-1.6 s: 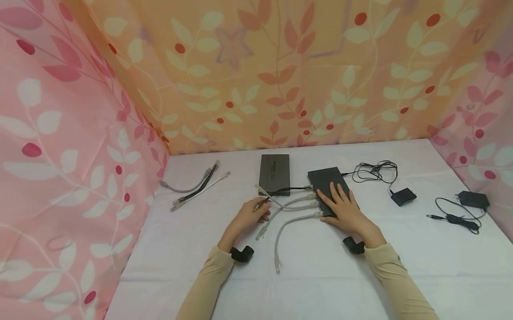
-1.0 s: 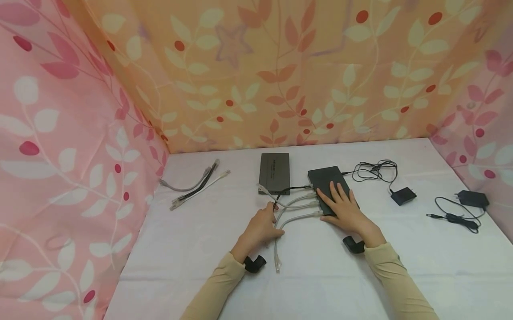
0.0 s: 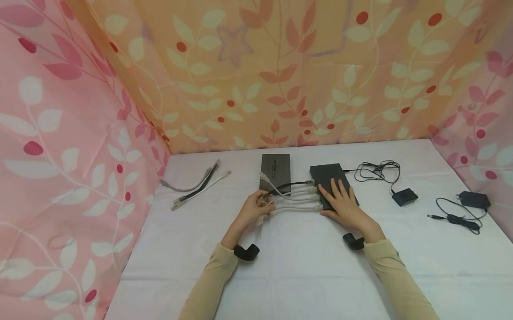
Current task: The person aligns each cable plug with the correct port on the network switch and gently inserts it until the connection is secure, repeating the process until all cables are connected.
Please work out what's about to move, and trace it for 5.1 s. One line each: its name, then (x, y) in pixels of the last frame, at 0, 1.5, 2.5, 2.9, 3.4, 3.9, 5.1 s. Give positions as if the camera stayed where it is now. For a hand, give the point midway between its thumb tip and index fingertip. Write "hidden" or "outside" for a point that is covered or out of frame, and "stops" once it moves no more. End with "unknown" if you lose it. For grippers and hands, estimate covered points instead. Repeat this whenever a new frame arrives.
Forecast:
black network switch: (332, 185) (326, 171) (325, 165) stops
bunch of short gray and black ethernet cables: (290, 197) (288, 180) (288, 173) (288, 168) stops
left hand: (273, 202) (265, 178) (258, 162) (255, 159) (254, 162) (253, 173) (256, 180)
right hand: (320, 200) (317, 184) (315, 177) unknown

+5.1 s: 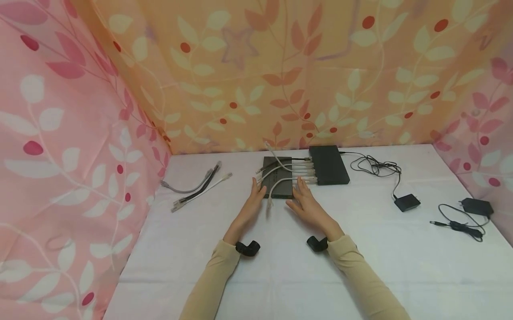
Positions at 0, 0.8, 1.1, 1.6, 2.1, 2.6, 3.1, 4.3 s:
gray network switch: (277, 177) (278, 177) (277, 178) (278, 179) (278, 183) (278, 183) (276, 183) (272, 188)
left hand: (258, 182) (266, 189) (265, 192) (263, 193) (267, 202) (277, 204) (285, 191) (282, 196)
right hand: (290, 195) (291, 193) (291, 193) (293, 191) (292, 184) (293, 184) (292, 187) (290, 177)

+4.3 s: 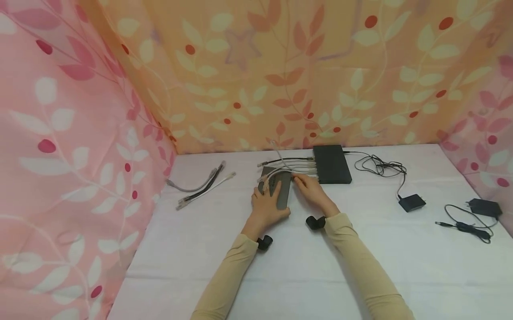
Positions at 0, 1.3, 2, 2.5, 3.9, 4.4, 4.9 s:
gray network switch: (275, 188) (275, 199) (280, 202) stops
left hand: (284, 195) (276, 212) (281, 215) (283, 218) (261, 197) (264, 197) (278, 200)
right hand: (293, 177) (289, 185) (298, 196) (305, 202) (347, 198) (385, 202) (415, 207)

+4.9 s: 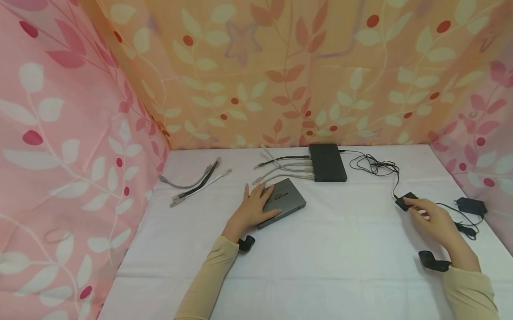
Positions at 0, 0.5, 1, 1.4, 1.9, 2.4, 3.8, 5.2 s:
black power adapter with bundled cord: (471, 207) (471, 207) (471, 207) (470, 208) (472, 210) (461, 216) (432, 222) (402, 226)
right hand: (409, 206) (437, 221) (439, 227) (425, 223) (401, 221) (371, 216) (322, 219) (303, 217)

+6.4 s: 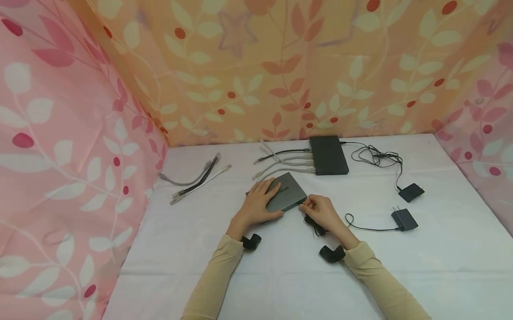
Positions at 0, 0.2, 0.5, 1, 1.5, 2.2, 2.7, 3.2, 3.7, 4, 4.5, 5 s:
gray network switch: (278, 196) (278, 196) (278, 196) (278, 196) (277, 198) (281, 199) (286, 201) (290, 201) (292, 202) stops
left hand: (281, 198) (281, 198) (282, 198) (281, 200) (263, 208) (270, 211) (282, 214) (293, 216) (306, 220) (308, 221) (284, 207) (286, 208)
right hand: (302, 209) (301, 208) (302, 208) (303, 208) (304, 199) (305, 195) (309, 191) (310, 186) (311, 183) (311, 183) (310, 188) (307, 189)

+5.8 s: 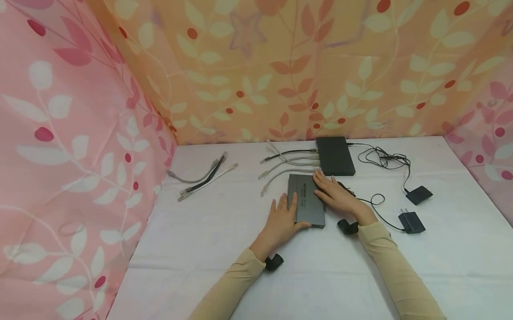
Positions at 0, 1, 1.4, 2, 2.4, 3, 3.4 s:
left hand: (303, 209) (309, 208) (294, 200) (259, 179) (234, 173) (228, 169) (230, 169)
right hand: (314, 184) (311, 189) (305, 205) (297, 209) (297, 208) (304, 212) (309, 213)

